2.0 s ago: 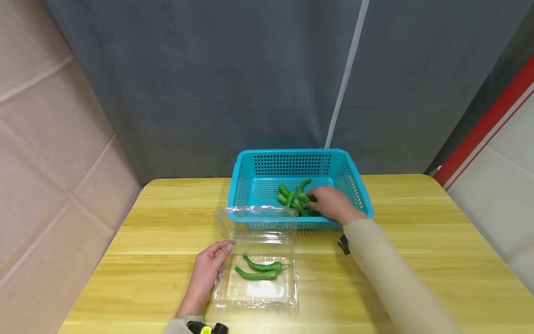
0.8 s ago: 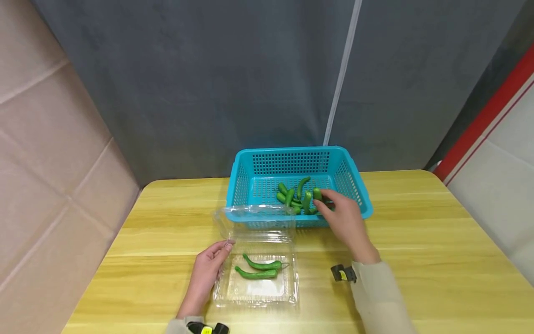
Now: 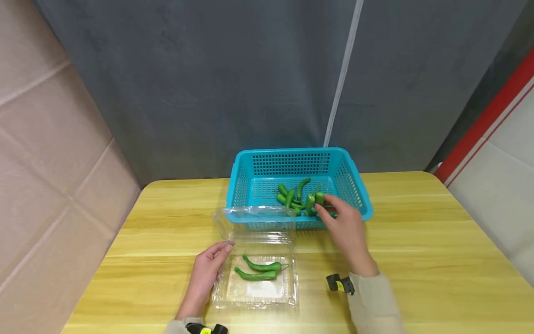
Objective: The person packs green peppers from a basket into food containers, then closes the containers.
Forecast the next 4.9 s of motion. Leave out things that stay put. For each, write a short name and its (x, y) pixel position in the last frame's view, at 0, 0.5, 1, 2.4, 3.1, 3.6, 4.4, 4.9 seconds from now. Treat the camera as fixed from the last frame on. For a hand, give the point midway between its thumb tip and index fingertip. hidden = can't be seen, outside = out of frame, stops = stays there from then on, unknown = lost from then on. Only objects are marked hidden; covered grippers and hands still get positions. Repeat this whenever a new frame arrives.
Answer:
first pair of green peppers: (315, 202) (316, 203) (318, 203) (279, 230) (265, 254) (262, 262) (259, 271) (260, 278)
right hand: (318, 203) (319, 203) (320, 202) (281, 228) (267, 253) (264, 261) (260, 271) (260, 274)

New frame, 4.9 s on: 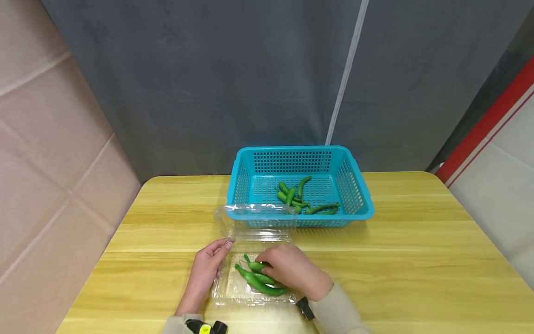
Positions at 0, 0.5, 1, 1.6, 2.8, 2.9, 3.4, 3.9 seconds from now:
right hand: (260, 272) (262, 274) (259, 273) (254, 260) (277, 231) (282, 226) (314, 197) (306, 203)

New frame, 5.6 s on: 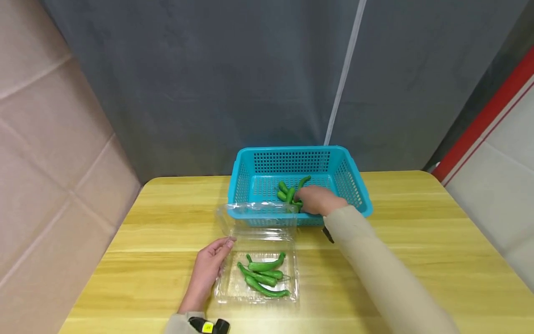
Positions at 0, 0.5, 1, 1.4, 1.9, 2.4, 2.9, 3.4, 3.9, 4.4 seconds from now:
second pair of green peppers: hidden hidden (304, 206) (307, 206) (315, 207) (323, 206) (320, 205) (315, 197) stops
right hand: (297, 207) (300, 210) (301, 211) (308, 211) (313, 207) (312, 201) (310, 192) (307, 184) (308, 180) (311, 183)

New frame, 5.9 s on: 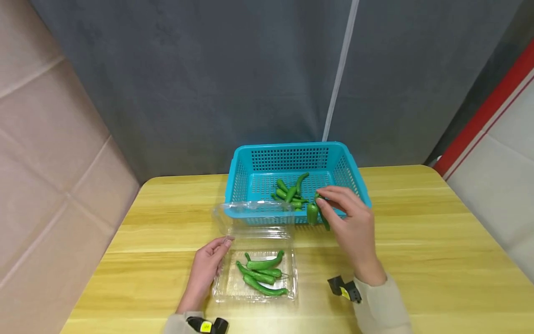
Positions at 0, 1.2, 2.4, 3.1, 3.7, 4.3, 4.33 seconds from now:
second pair of green peppers: (317, 214) (285, 242) (260, 271) (254, 281) stops
right hand: (319, 199) (280, 225) (246, 264) (242, 278) stops

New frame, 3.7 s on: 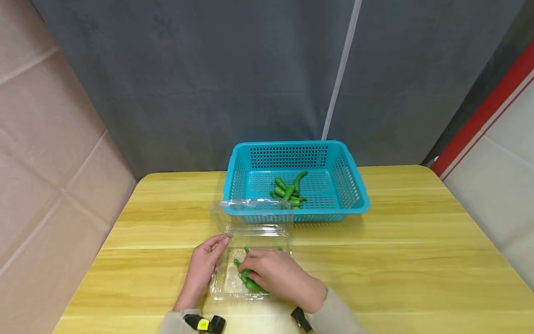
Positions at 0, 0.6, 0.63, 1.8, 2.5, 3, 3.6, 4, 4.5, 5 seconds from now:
right hand: (242, 278) (243, 278) (243, 279) (241, 281) (244, 271) (250, 257) (261, 243) (282, 228) (310, 213) (315, 208)

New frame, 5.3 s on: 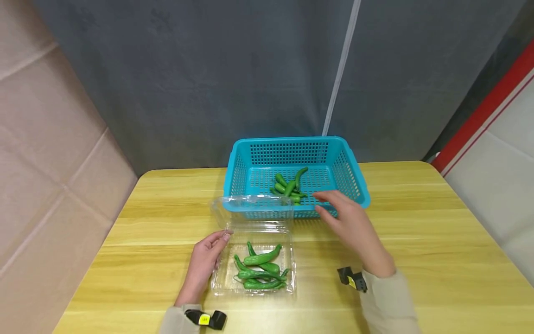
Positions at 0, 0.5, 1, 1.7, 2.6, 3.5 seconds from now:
right hand: (314, 203) (308, 200) (311, 198) (309, 199) (301, 184) (299, 173)

